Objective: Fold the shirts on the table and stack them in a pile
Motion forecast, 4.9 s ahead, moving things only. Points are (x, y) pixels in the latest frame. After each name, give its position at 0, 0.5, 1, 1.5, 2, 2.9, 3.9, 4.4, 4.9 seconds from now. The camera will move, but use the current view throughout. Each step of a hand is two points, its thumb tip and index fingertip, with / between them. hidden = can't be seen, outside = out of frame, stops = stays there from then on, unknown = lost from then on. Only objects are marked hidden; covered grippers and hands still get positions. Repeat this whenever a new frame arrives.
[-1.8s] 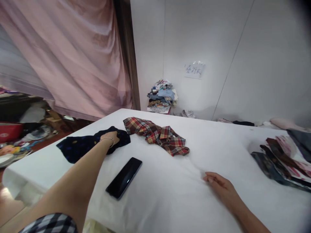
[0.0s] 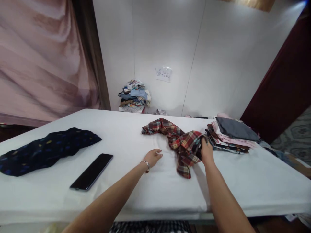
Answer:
red and brown plaid shirt: (179, 141) (194, 148) (170, 110) (166, 142) (163, 144) (158, 159) (147, 153) (155, 154) (153, 154)
left hand: (162, 154)/(162, 152) (163, 142)/(167, 147) (133, 101)/(131, 100) (141, 134)/(141, 134) (148, 146)/(155, 140) (138, 168)/(144, 167) (137, 174)/(146, 168) (132, 168)/(137, 167) (131, 172)/(141, 168)
right hand: (202, 137)/(198, 137) (233, 109)/(220, 109) (223, 108)/(215, 108) (196, 139)/(197, 137) (166, 167)/(165, 174) (170, 149)/(167, 145) (152, 147)/(151, 147) (200, 162)/(199, 156) (201, 135)/(200, 132)

